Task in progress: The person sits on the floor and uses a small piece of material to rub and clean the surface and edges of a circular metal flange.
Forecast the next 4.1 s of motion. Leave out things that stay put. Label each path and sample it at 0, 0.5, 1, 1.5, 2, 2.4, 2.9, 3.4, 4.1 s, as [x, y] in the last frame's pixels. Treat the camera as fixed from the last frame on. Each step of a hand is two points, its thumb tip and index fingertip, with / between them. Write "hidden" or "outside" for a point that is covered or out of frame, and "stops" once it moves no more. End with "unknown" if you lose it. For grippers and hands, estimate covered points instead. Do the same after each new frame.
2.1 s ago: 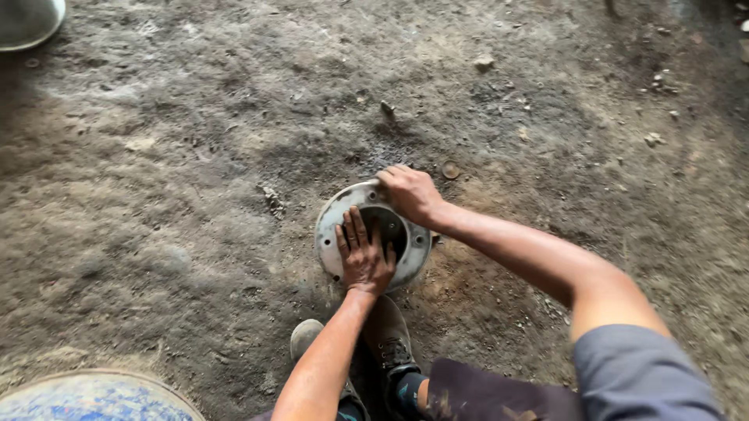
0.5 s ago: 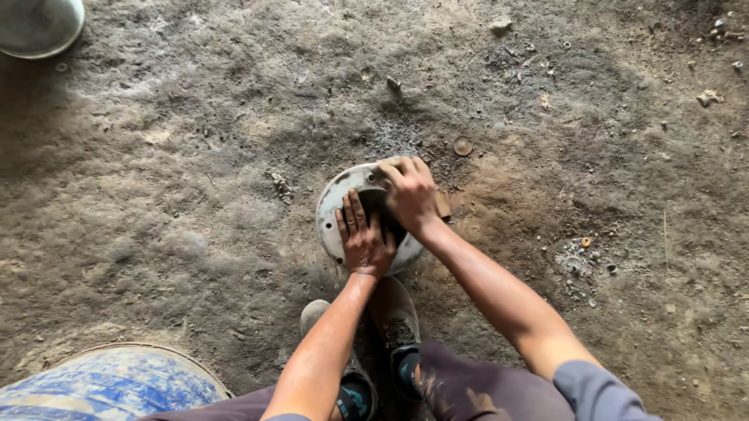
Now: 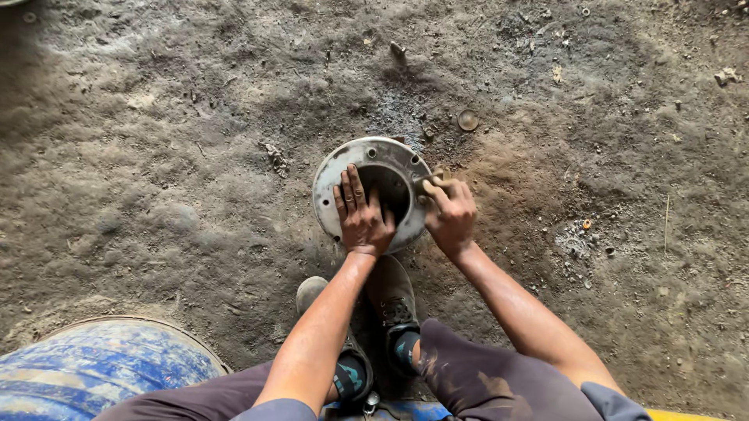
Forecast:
small folded piece of sandpaper: [428, 187] [411, 184] [391, 169] [334, 155] [318, 156] [334, 143] [350, 136] [355, 136] [349, 142]
right hand: [423, 190]/[424, 177] [403, 188]/[403, 179] [389, 183]/[385, 170] [338, 160]/[332, 142] [324, 162]/[314, 130] [329, 147]/[327, 114] [346, 153]/[354, 110] [351, 151]/[355, 112] [346, 154]/[338, 143]

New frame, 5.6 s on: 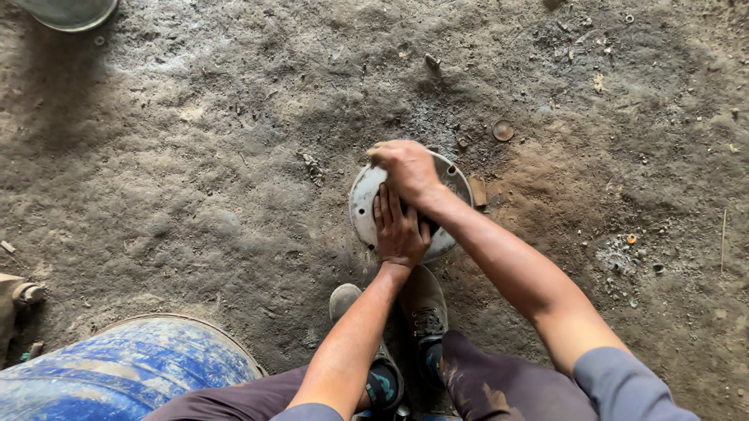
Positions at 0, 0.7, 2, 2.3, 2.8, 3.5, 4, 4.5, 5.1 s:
small folded piece of sandpaper: [374, 158] [374, 162] [358, 168] [392, 152] [378, 155] [387, 151] [373, 155] [389, 155] [410, 154]
right hand: [377, 156]/[371, 156] [376, 155]/[376, 163] [358, 171]/[352, 172] [383, 160]/[380, 157] [371, 161]/[376, 154] [376, 160]/[378, 149] [368, 160]/[365, 160] [373, 162]/[356, 157] [406, 178]/[393, 165]

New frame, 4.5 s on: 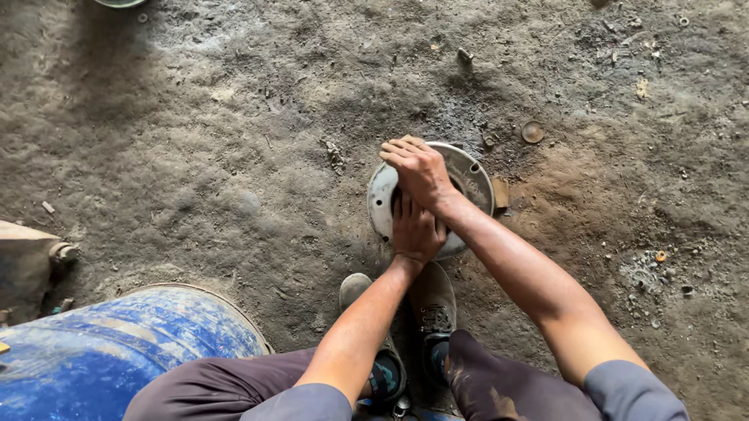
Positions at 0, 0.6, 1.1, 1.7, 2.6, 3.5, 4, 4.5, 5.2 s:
small folded piece of sandpaper: [418, 151] [439, 152] [478, 183] [459, 160] [448, 163] [462, 160] [462, 177] [452, 169] [467, 176]
left hand: [442, 216]/[426, 188] [439, 217]/[430, 195] [437, 217]/[430, 199] [438, 217]/[429, 197] [431, 220]/[424, 204] [433, 219]/[427, 204] [434, 220]/[427, 201] stops
right hand: [402, 157]/[385, 151] [433, 175]/[421, 161] [466, 198]/[451, 184] [453, 184]/[439, 167] [444, 178]/[433, 166] [452, 175]/[444, 161] [457, 195]/[443, 179] [448, 186]/[436, 171] [459, 192]/[447, 177]

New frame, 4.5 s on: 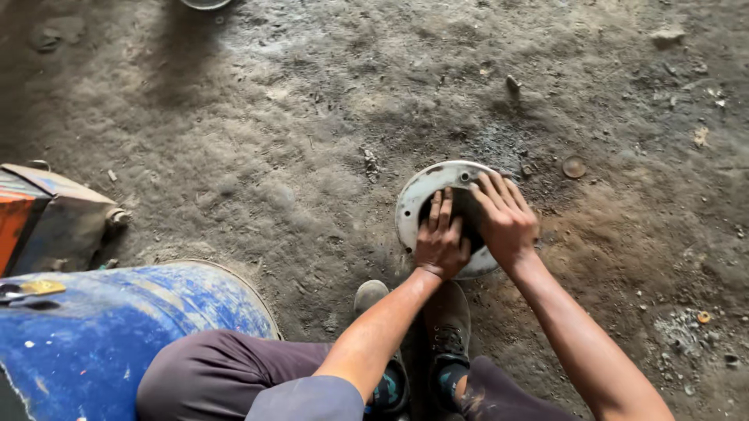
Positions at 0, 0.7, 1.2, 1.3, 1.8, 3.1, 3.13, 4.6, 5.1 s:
small folded piece of sandpaper: [489, 185] [504, 194] [495, 184] [511, 206] [504, 187] [482, 169] [493, 174] [525, 214] [531, 207]
right hand: [483, 201]/[473, 185] [494, 209]/[483, 192] [491, 206]/[480, 186] [499, 219]/[489, 202] [493, 202]/[484, 186] [477, 173]/[470, 161] [483, 174]/[477, 163] [514, 208]/[526, 193] [529, 205]/[532, 188]

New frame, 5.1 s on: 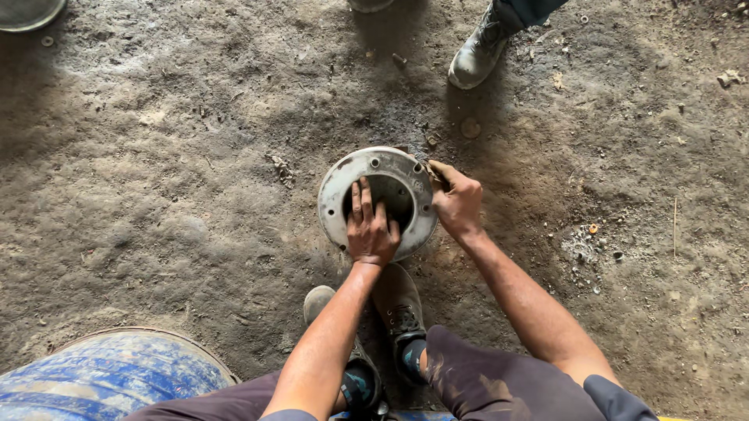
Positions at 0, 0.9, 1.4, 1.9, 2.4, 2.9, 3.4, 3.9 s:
right hand: [434, 175]/[433, 159] [428, 166]/[423, 158] [429, 175]/[419, 166] [427, 169]/[427, 163] [432, 171]/[428, 166] [427, 174]/[419, 164] [422, 169]/[424, 167] [421, 167]/[426, 169]

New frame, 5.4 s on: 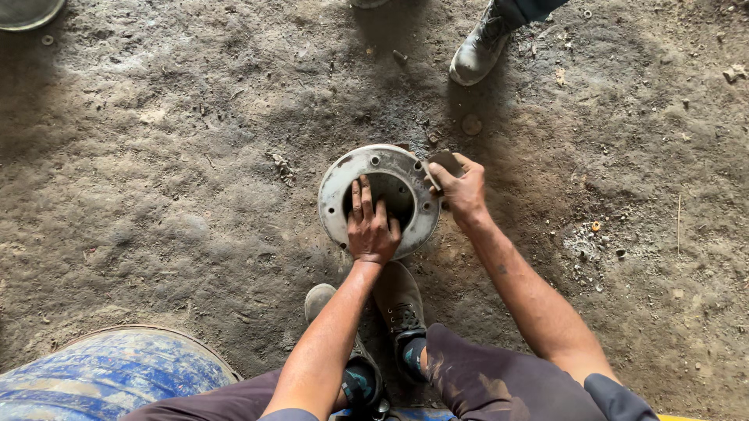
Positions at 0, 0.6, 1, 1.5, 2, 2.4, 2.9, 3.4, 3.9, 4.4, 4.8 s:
small folded piece of sandpaper: [442, 166] [430, 167] [442, 163] [446, 161] [434, 160] [437, 160] [445, 157] [448, 155] [437, 152] [421, 161] [427, 179]
right hand: [429, 166]/[429, 163] [425, 167]/[427, 167] [432, 165]/[431, 162] [433, 161]/[431, 160] [427, 166]/[427, 160] [426, 164]/[426, 162] [433, 161]/[432, 159] [435, 153]/[432, 152] [427, 150]/[425, 149] [427, 153]/[415, 146] [431, 182]/[424, 169]

